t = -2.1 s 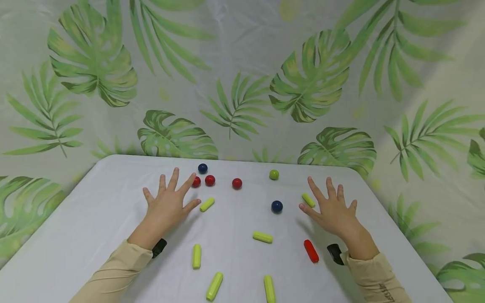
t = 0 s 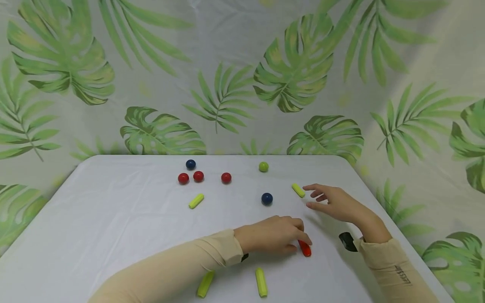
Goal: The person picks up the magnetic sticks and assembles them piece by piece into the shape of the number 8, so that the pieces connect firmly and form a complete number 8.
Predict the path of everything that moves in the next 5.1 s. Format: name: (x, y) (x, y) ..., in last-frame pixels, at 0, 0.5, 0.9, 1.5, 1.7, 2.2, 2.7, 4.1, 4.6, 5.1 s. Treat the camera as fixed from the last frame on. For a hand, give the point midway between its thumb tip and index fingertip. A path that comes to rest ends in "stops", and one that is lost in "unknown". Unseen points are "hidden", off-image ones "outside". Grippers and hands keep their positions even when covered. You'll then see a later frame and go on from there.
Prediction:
red magnetic stick: (304, 247) (301, 248) (300, 249) (297, 249) (297, 249) (296, 249) (295, 248) (267, 212) (251, 199) (241, 194)
left hand: (303, 246) (301, 245) (300, 246) (299, 247) (300, 247) (298, 246) (295, 245) (268, 211) (253, 199) (243, 195)
right hand: (306, 196) (287, 192) (278, 194) (271, 196) stops

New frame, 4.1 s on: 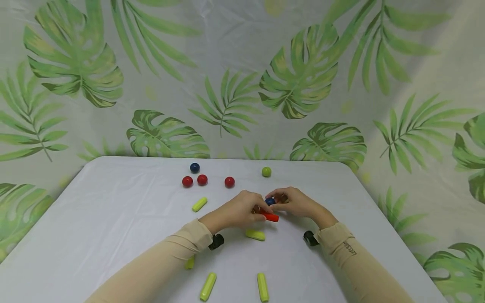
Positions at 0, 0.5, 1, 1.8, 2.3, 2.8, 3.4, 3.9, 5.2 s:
red magnetic stick: (270, 216) (254, 203) (244, 198) stops
blue magnetic ball: (271, 202) (270, 203) (270, 202) (268, 199) (264, 197) stops
left hand: (271, 216) (256, 203) (246, 199) (247, 199) (248, 198) (249, 197) (249, 197) (250, 198) (245, 193)
right hand: (271, 203) (271, 202) (271, 201) (268, 198) (265, 196) stops

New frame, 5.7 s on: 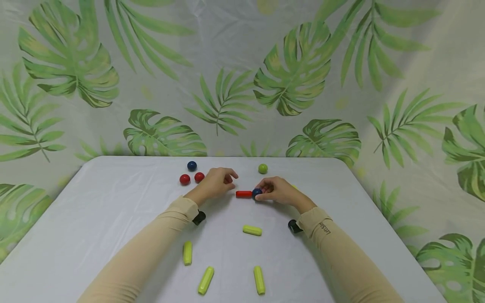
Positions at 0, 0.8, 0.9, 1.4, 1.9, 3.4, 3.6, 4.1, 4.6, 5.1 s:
blue magnetic ball: (192, 166) (192, 166) (192, 166) (192, 166) (192, 166) (193, 166) (194, 165) (193, 163) (202, 163) (215, 172)
left hand: (239, 182) (229, 167) (227, 165) (211, 158) (198, 157) (199, 164) (200, 165) (200, 163) (209, 162) (222, 171)

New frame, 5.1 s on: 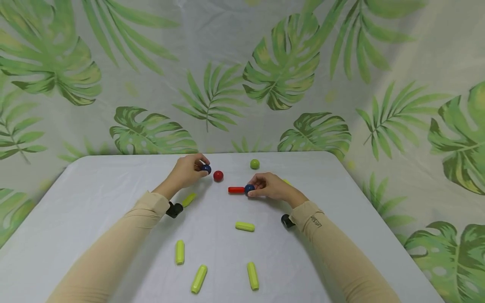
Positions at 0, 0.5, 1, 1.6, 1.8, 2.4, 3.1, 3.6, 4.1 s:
blue magnetic ball: (205, 169) (216, 184) (220, 189) stops
left hand: (213, 169) (222, 183) (225, 188) stops

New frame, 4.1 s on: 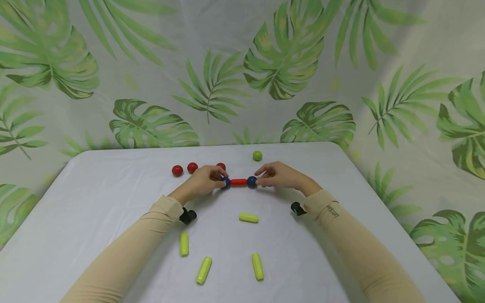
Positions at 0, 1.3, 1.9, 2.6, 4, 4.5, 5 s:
yellow-green magnetic stick: (249, 218) (249, 218) (249, 218) (248, 218) (228, 199) stops
right hand: (259, 179) (253, 207) (246, 216) (249, 218) (231, 198) stops

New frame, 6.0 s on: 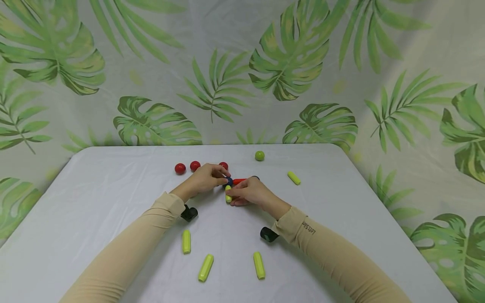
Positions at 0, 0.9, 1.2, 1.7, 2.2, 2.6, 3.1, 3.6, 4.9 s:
green magnetic ball: (260, 156) (260, 156) (260, 156) (260, 156) (259, 156) (259, 155) (260, 156) (262, 158) (261, 166)
right hand: (231, 193) (240, 188) (250, 177) (264, 160) (261, 156) (261, 156) (262, 156) (264, 157) (263, 166)

